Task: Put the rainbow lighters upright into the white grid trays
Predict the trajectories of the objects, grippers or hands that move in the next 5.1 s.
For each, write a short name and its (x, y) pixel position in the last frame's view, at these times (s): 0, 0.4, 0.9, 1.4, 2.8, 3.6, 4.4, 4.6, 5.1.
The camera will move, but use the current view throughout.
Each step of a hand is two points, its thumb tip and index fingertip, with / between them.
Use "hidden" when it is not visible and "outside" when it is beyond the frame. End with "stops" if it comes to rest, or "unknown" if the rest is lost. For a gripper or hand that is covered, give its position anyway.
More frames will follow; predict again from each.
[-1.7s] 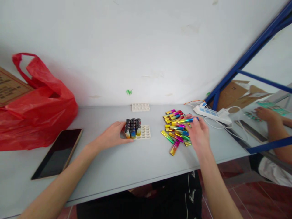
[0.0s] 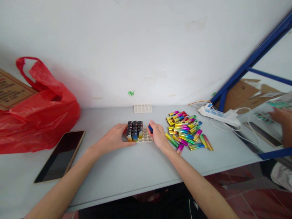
blue and gold rainbow lighter: (151, 128) (148, 125) (143, 136) (139, 137) stops
green and gold rainbow lighter: (172, 141) (172, 141) (172, 141) (172, 141) (153, 119) (154, 126) (149, 123) (146, 126) (146, 126)
right hand: (151, 120)/(149, 134) (145, 127)/(146, 127) (140, 139)/(141, 137) (168, 120)/(165, 120) (147, 118)/(151, 125) (147, 125)/(153, 132) (148, 122)/(149, 125) (145, 127)/(147, 130) (178, 146)/(168, 144)

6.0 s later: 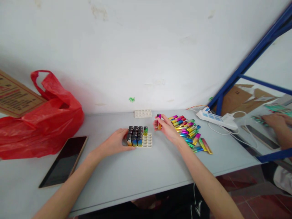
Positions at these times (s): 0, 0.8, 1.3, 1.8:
magenta and gold rainbow lighter: (159, 122) (158, 131) (159, 131) (154, 128)
right hand: (157, 118)/(156, 119) (152, 131)/(157, 138) (151, 130)/(157, 138) (152, 130)/(152, 133)

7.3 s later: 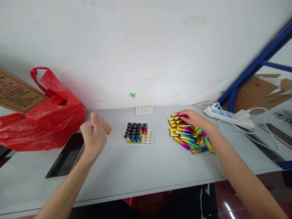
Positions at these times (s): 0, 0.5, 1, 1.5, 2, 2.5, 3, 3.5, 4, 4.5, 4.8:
pink and gold rainbow lighter: (181, 117) (178, 107) (155, 117) (157, 120) (158, 122) (159, 122) (154, 120) (147, 127) (143, 129) stops
left hand: (98, 112)/(96, 134) (122, 112)/(122, 124) (124, 113)/(123, 126) (130, 113)/(127, 120) (137, 123)/(140, 127) (136, 118)/(138, 122) stops
right hand: (180, 117)/(177, 116) (177, 109)/(178, 108) (157, 111)/(156, 112) unknown

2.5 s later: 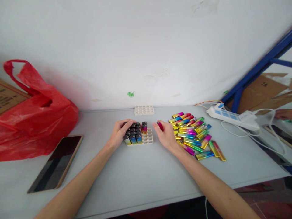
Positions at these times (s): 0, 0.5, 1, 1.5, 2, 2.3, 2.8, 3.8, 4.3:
pink and gold rainbow lighter: (161, 126) (155, 124) (145, 132) (141, 133) stops
blue and gold rainbow lighter: hidden hidden hidden hidden hidden (177, 135) (163, 120) (158, 131) (158, 132)
right hand: (153, 123)/(159, 132) (152, 122)/(153, 127) (146, 131)/(149, 134) (148, 131)/(154, 133) (185, 136)/(184, 133) (176, 137)/(177, 134) (165, 114)/(170, 118) (156, 120)/(157, 136) (155, 124)/(158, 137)

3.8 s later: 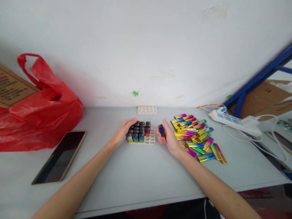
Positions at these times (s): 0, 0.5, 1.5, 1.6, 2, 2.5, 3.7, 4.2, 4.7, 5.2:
blue and gold rainbow lighter: (162, 130) (161, 131) (157, 127) (155, 131) (149, 136) stops
red and gold rainbow lighter: hidden hidden hidden hidden hidden hidden (165, 132) (170, 135) (166, 118) (164, 128)
right hand: (160, 120)/(161, 136) (159, 124)/(161, 137) (155, 127)/(156, 129) (154, 129)/(155, 131) (150, 137)/(149, 135) (174, 121)/(170, 118) (161, 133)/(161, 129) (164, 125)/(165, 125) (169, 116)/(172, 119) (159, 123)/(159, 129)

